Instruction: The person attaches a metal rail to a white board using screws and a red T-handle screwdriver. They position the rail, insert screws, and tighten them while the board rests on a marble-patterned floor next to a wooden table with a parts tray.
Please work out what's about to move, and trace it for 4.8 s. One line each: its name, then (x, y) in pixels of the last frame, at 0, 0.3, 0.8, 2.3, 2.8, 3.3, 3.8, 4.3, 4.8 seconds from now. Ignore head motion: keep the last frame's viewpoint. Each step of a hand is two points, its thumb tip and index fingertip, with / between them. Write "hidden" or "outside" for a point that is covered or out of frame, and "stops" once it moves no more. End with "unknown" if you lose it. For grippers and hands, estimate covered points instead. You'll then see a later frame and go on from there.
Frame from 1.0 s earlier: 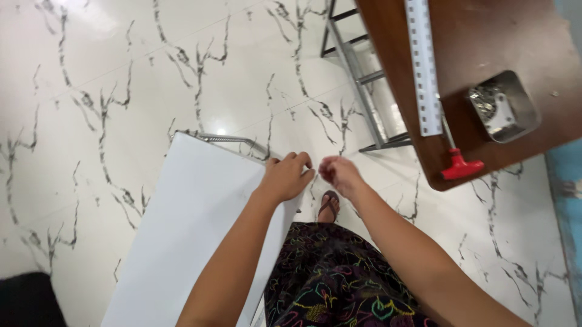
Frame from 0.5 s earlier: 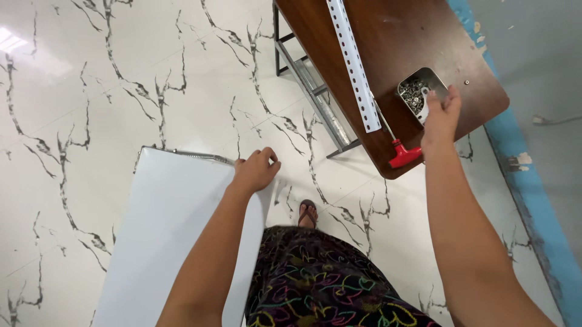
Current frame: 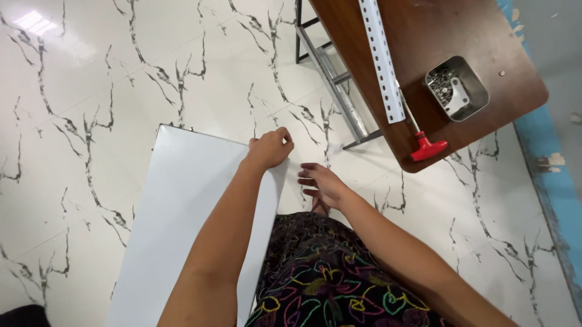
white rectangular shelf board: (182, 241) (179, 238) (200, 260) (212, 184) (216, 158) (227, 123) (210, 114) (184, 133) (199, 124)
left hand: (290, 144)/(286, 141) (292, 144)/(288, 137) (220, 181)/(197, 171) (146, 294)/outside (87, 235)/(112, 238) (180, 155)/(181, 159) (219, 157)/(212, 158) (190, 171)/(185, 188) (202, 160)/(199, 170)
right hand: (305, 172)/(300, 166) (284, 182)/(279, 177) (288, 168)/(292, 155) (318, 90)/(327, 105) (353, 126)/(356, 146) (359, 163)/(353, 171) (346, 165)/(338, 170) (340, 158)/(338, 159) (326, 150)/(331, 143)

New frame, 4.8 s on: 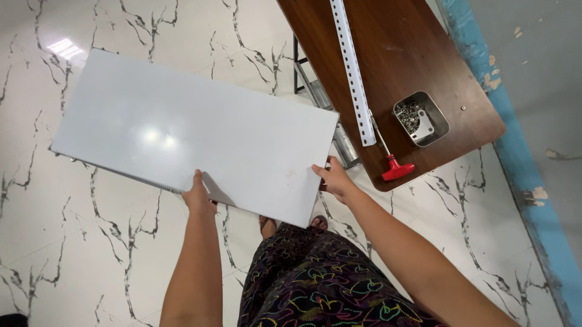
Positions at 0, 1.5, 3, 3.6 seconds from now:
white rectangular shelf board: (197, 136) (164, 136) (162, 131) (175, 129)
red T-handle screwdriver: (390, 157) (390, 157) (314, 135) (318, 137)
left hand: (198, 170)/(195, 180) (317, 136)/(295, 119) (278, 137)/(248, 118) (218, 185)/(221, 192)
right hand: (314, 165)/(320, 160) (335, 174)/(341, 174) (322, 150)/(314, 144) (329, 148)/(321, 145)

